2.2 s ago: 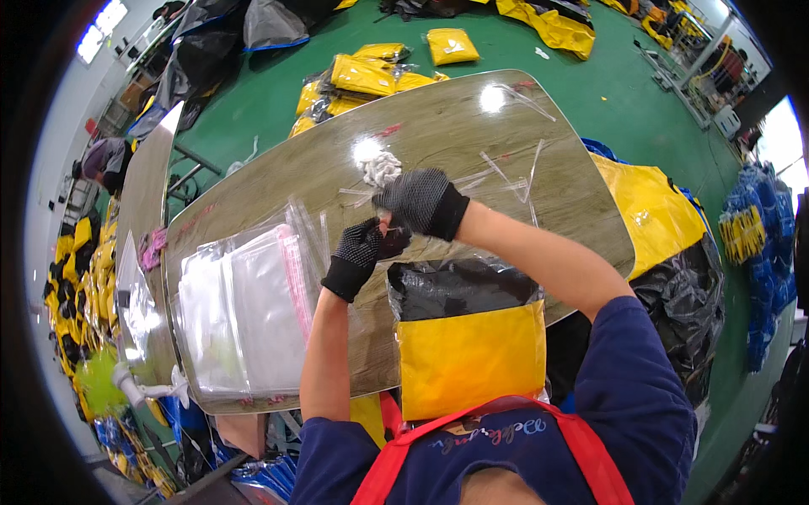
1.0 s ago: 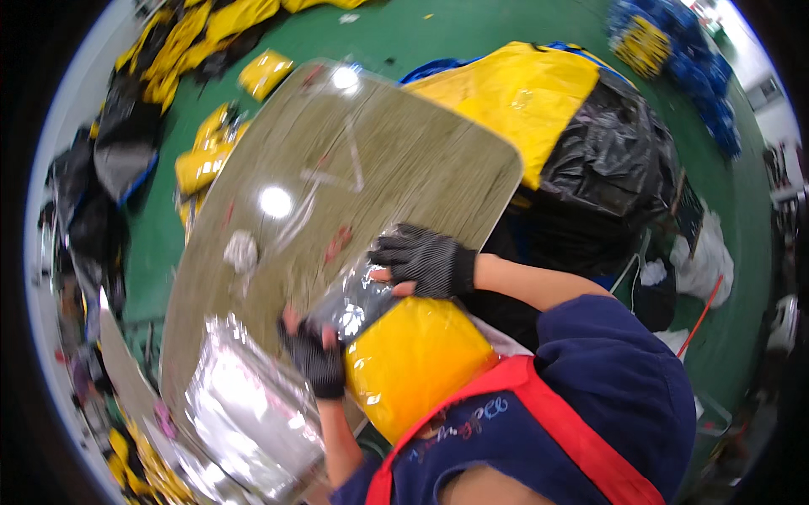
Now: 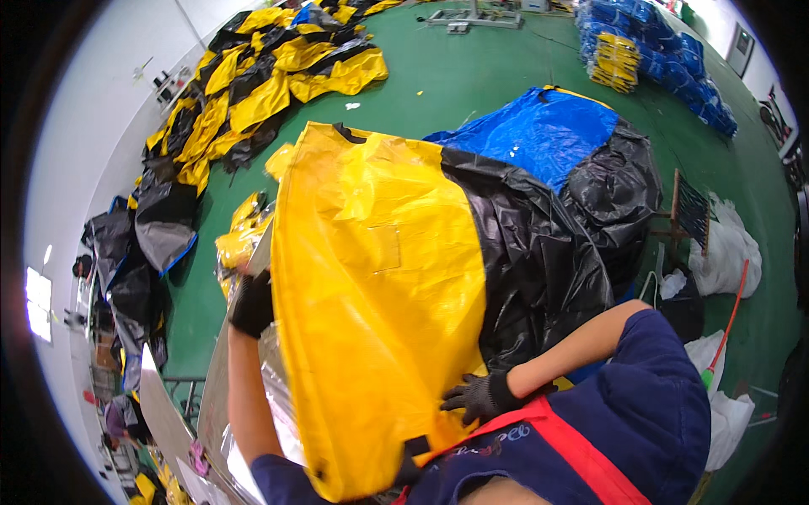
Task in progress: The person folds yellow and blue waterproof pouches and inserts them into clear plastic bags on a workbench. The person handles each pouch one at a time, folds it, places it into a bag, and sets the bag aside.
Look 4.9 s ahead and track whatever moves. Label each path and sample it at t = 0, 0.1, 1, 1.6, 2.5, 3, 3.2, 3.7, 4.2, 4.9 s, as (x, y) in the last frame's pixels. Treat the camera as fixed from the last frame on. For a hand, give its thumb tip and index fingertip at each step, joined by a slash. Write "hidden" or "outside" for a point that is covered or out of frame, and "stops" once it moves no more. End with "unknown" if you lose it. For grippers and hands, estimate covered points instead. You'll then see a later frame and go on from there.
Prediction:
yellow and black waterproof pouch: (430, 278) (419, 290) (342, 321) (369, 382) (382, 372) (385, 360) (384, 353) (373, 356) (380, 355) (378, 361)
left hand: (263, 267)/(291, 265) (279, 280)/(290, 280) (266, 430)/(244, 431) (347, 314)/(327, 290) (352, 431)/(321, 406) (354, 422)/(333, 413) (410, 361)/(410, 333) (319, 451)/(295, 430) (314, 474)/(319, 479) (290, 460)/(256, 464)
right hand: (479, 430)/(468, 427) (461, 445)/(449, 440) (404, 178)/(410, 168) (484, 307)/(448, 306) (417, 342)/(381, 308) (463, 376)/(454, 371) (452, 356)/(452, 348) (390, 262)/(398, 256) (397, 271)/(415, 252) (432, 242)/(447, 236)

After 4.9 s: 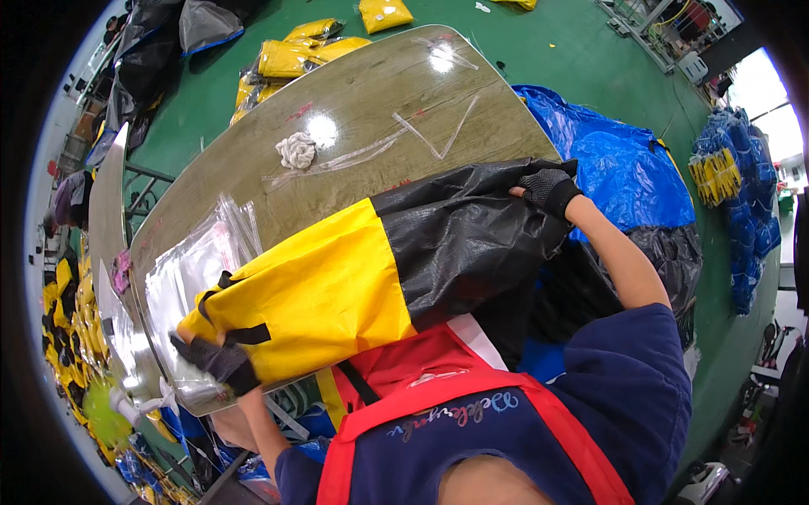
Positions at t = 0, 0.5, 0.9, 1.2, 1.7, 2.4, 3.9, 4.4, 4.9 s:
yellow and black waterproof pouch: (379, 265) (380, 265) (375, 270) (338, 281) (322, 295) (393, 247) (437, 194) (434, 203) (411, 255)
clear plastic bag: hidden hidden hidden hidden hidden hidden (211, 317) (210, 313) (258, 276)
left hand: (223, 325)/(185, 318) (438, 264)/(424, 214) (450, 249)/(438, 205) (368, 270)/(370, 242) (223, 317)/(223, 312) (436, 227)/(419, 188) (287, 171)/(283, 169) (264, 288)/(256, 268) (301, 276)/(298, 252)
right hand: (511, 191)/(523, 194) (496, 242)/(498, 207) (491, 249)/(504, 219) (405, 295)/(376, 277) (340, 335)/(325, 269) (390, 275)/(367, 266) (489, 217)/(483, 201) (499, 220)/(489, 202) (470, 242)/(458, 221)

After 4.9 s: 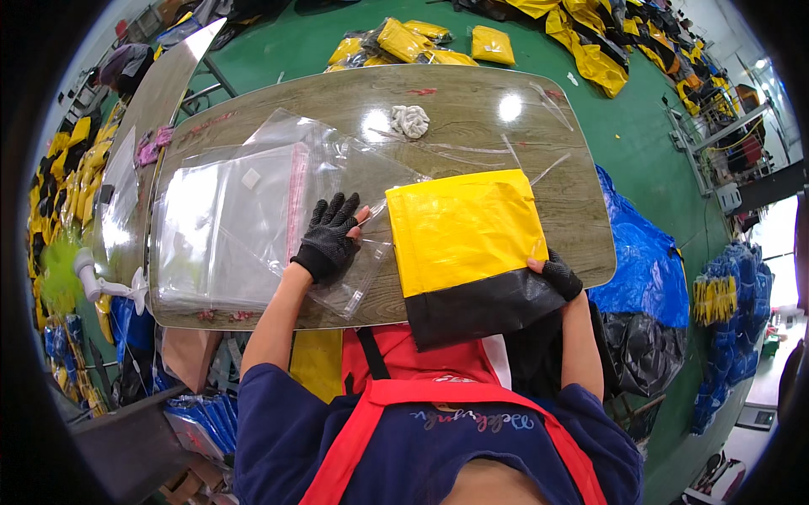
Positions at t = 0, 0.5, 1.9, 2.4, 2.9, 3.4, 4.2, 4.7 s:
yellow and black waterproof pouch: (471, 256) (421, 271) (392, 299) (396, 301) (416, 299) (423, 303) (427, 305) (432, 310)
clear plastic bag: (322, 208) (336, 196) (386, 171) (399, 171) (404, 171) (418, 172) (424, 186) (424, 198)
left hand: (358, 231)/(363, 209) (355, 218)/(367, 197) (313, 251)/(319, 237) (322, 248)/(319, 235) (341, 255)/(339, 265) (373, 288)/(353, 271) (349, 252)/(343, 248) (372, 309)/(369, 304)
right hand: (531, 262)/(520, 244) (477, 287)/(470, 258) (449, 224)/(450, 221) (470, 233)/(464, 243) (464, 270)/(476, 253) (475, 284)/(502, 249) (451, 277)/(459, 242) (491, 329)/(483, 308)

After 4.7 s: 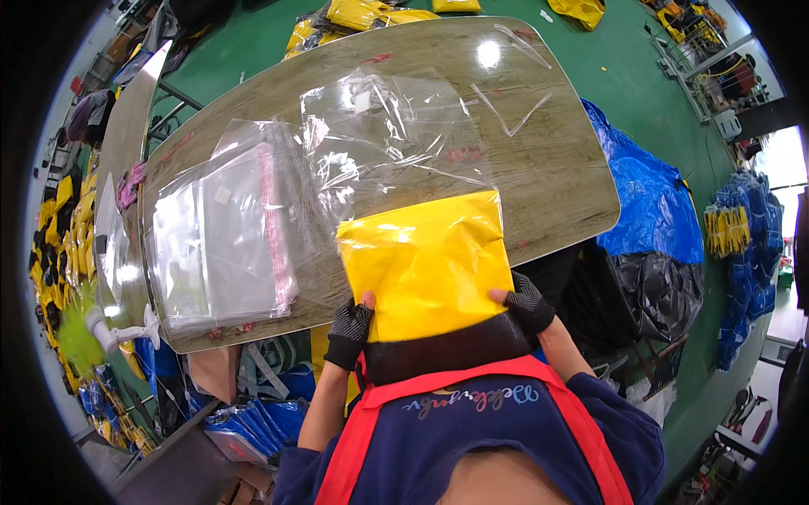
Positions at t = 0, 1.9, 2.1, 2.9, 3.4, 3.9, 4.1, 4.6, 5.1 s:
clear plastic bag: (398, 170) (418, 198) (413, 204) (430, 212) (432, 232) (434, 238) (432, 243) (425, 233) (423, 241)
left hand: (369, 293)/(367, 287) (361, 287)/(359, 267) (360, 329)/(359, 293) (381, 317)/(374, 288) (364, 277)/(371, 265) (369, 275)/(371, 262) (381, 328)/(366, 304) (363, 351)/(366, 318) (378, 373)/(381, 322)
right hand: (493, 296)/(483, 273) (486, 322)/(489, 268) (480, 352)/(491, 285) (509, 261)/(494, 251) (499, 268)/(487, 259) (495, 252)/(486, 243) (502, 344)/(499, 287) (492, 337)/(495, 309) (494, 355)/(499, 314)

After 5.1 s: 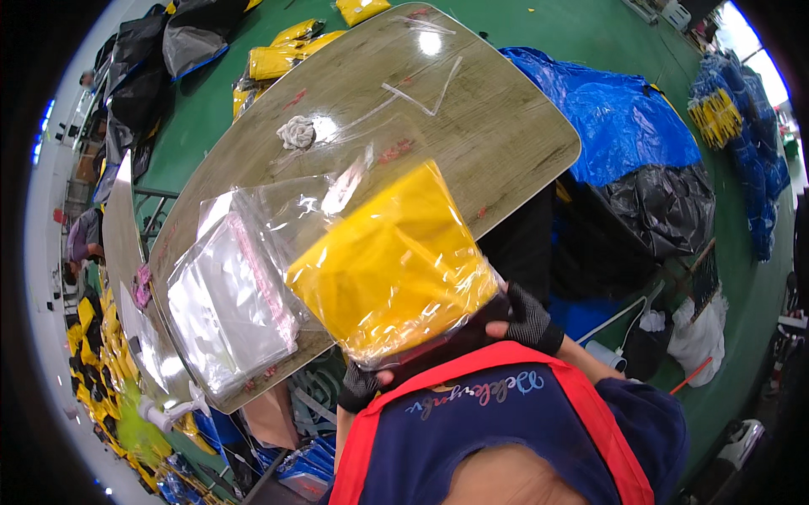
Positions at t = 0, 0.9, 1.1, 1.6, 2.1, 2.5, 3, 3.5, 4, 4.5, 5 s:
yellow and black waterproof pouch: (398, 271) (405, 123) (550, 52) (406, 149) (387, 140) (353, 180) (329, 129) (389, 237) (328, 252) (344, 243) (359, 229)
clear plastic bag: (386, 246) (367, 111) (518, 21) (393, 159) (387, 147) (354, 183) (325, 118) (365, 185) (316, 223) (333, 216) (349, 205)
left hand: (389, 380)/(383, 332) (523, 252)/(517, 186) (305, 162)/(299, 145) (402, 220)/(327, 166) (244, 184)/(270, 121) (239, 204)/(256, 163) (120, 242)/(149, 196) (149, 199)/(193, 183) (284, 174)/(299, 168) (295, 176)/(307, 174) (289, 179)/(302, 170)
right hand: (487, 331)/(485, 288) (456, 179)/(462, 144) (493, 159)/(495, 127) (466, 174)/(483, 122) (508, 67)/(489, 73) (464, 96)/(447, 95) outside outside/(421, 16) (295, 172)/(299, 169) (294, 168)/(294, 165) (304, 154)/(306, 148)

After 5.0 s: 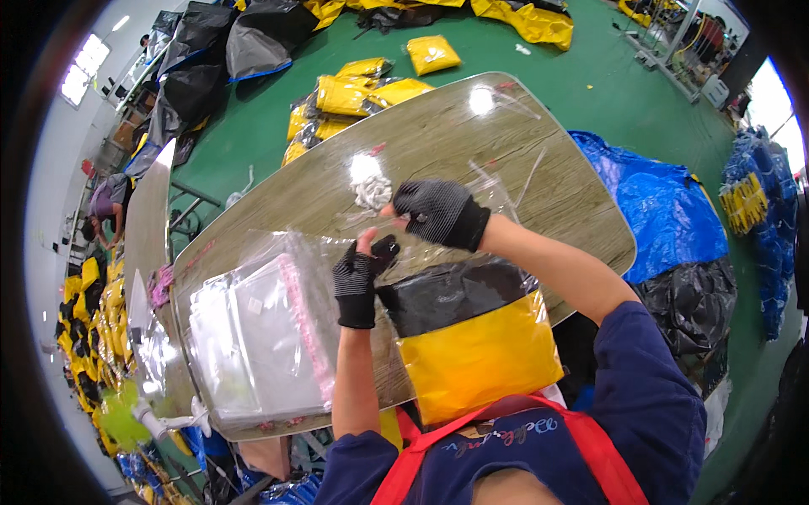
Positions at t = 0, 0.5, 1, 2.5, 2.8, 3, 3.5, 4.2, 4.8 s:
yellow and black waterproof pouch: (470, 336) (473, 338) (493, 322) (383, 45) (604, 90) (604, 90) hidden hidden hidden
clear plastic bag: (463, 309) (467, 313) (487, 297) (383, 45) (604, 90) (604, 90) hidden hidden hidden
blue and black waterproof pouch: (670, 240) (670, 240) (670, 240) (670, 240) (670, 240) (685, 252) (624, 297) (600, 303) (448, 259)
left hand: (365, 240)/(378, 232) (375, 248)/(380, 241) (347, 237)/(359, 236) (230, 114)/(245, 109) (375, 160)/(374, 142) (539, 355)/(557, 340) (402, 164)/(440, 117) (373, 159)/(360, 149) (231, 298)/(216, 299)
right hand: (394, 223)/(395, 215) (382, 237)/(378, 232) (505, 166)/(503, 168) (628, 280)/(629, 289) (609, 303)/(617, 295) (635, 233)/(634, 240) (462, 436)/(439, 423) (449, 425)/(434, 408) (565, 230)/(584, 198)

